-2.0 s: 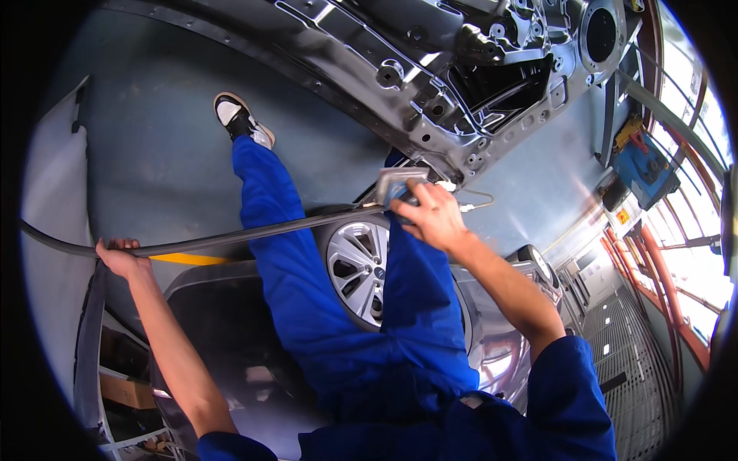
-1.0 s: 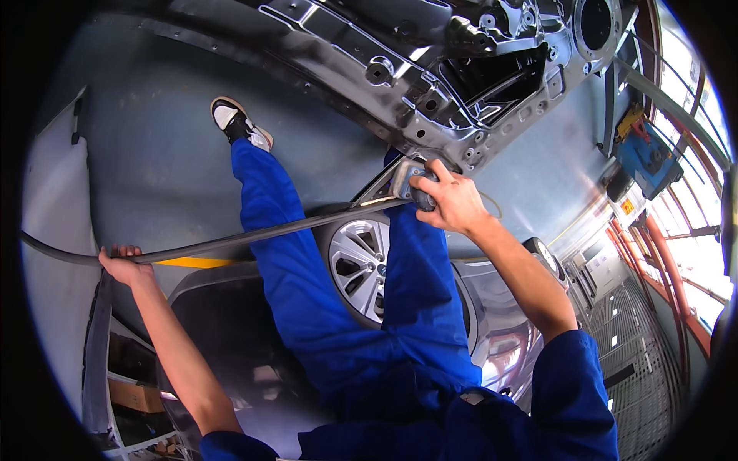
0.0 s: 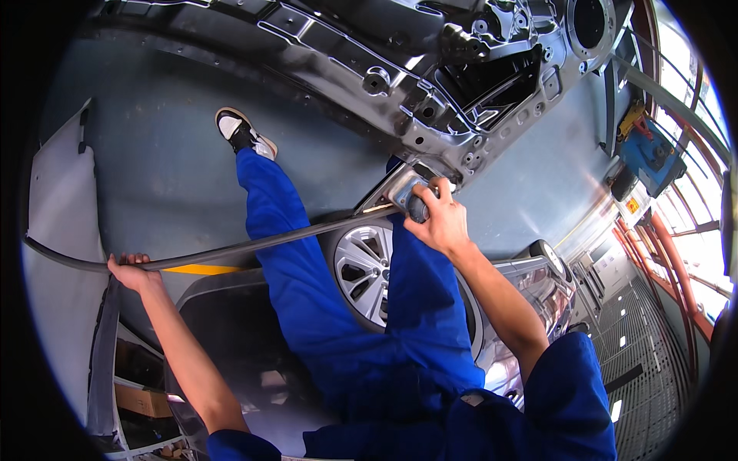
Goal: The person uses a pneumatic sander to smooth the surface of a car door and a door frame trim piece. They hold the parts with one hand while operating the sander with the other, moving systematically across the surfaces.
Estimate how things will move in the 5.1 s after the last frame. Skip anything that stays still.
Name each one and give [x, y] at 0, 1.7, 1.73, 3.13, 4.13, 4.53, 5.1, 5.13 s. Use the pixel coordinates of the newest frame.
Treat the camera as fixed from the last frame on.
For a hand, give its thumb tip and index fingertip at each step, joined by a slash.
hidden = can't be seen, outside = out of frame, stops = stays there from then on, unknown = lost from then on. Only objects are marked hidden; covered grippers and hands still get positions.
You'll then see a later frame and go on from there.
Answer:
blue and gray pneumatic sander: [413, 195] [399, 174] [395, 169] [411, 156] [264, 80] [169, 65] [271, 115] [275, 118]
left hand: [111, 254]/[124, 255] [111, 252]/[124, 254] [111, 252]/[124, 254] [127, 251]/[138, 253] [63, 236]/[66, 236] unknown
right hand: [412, 220]/[415, 189] [400, 201]/[400, 171] [398, 198]/[399, 168] [408, 185]/[414, 149] [252, 117]/[268, 70] [157, 87]/[194, 54] [251, 124]/[298, 109] [262, 130]/[308, 118]

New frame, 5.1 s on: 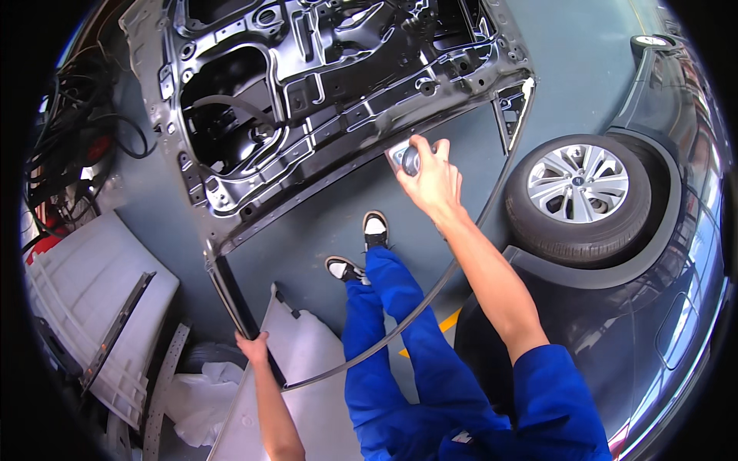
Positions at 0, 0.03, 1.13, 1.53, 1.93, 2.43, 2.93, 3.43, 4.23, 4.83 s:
blue and gray pneumatic sander: [407, 158] [411, 157] [421, 144] [445, 131] [468, 123] [489, 114] [499, 110] [490, 113] [490, 86] [480, 96]
left hand: [265, 335]/[238, 328] [263, 332]/[236, 325] [257, 152]/[250, 159] [253, 155]/[247, 160] [252, 156]/[247, 160] [251, 156]/[245, 160] [249, 156]/[244, 159] [248, 156]/[243, 160] [244, 154]/[237, 151] [249, 151]/[241, 147]
right hand: [404, 172]/[415, 141] [412, 168]/[424, 139] [419, 155]/[432, 128] [438, 141]/[452, 115] [460, 130]/[476, 107] [480, 121]/[493, 100] [493, 113]/[503, 92] [484, 118]/[496, 95] [482, 87]/[496, 67] [471, 97]/[482, 75]

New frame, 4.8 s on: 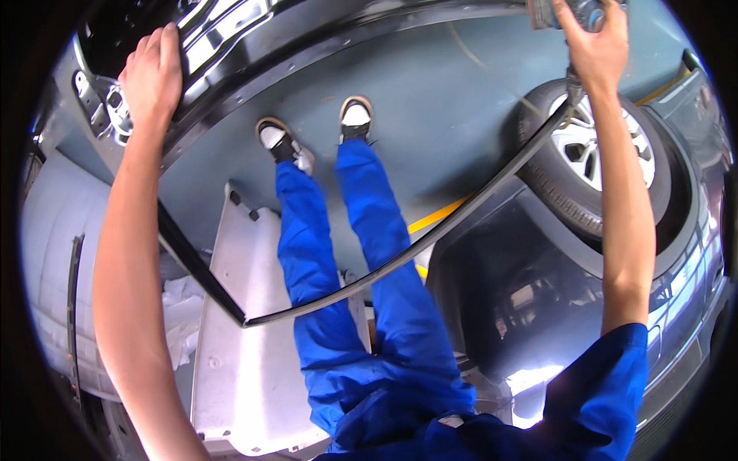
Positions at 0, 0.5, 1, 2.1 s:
blue and gray pneumatic sander: [574, 13] [608, 50] [578, 31] [493, 24]
left hand: [169, 37]/[164, 31] [168, 42]/[162, 46] [170, 39]/[166, 46] [170, 41]/[168, 50]
right hand: [561, 7]/outside [627, 38]/[621, 40] [600, 22]/[592, 26] [539, 28]/[538, 35]

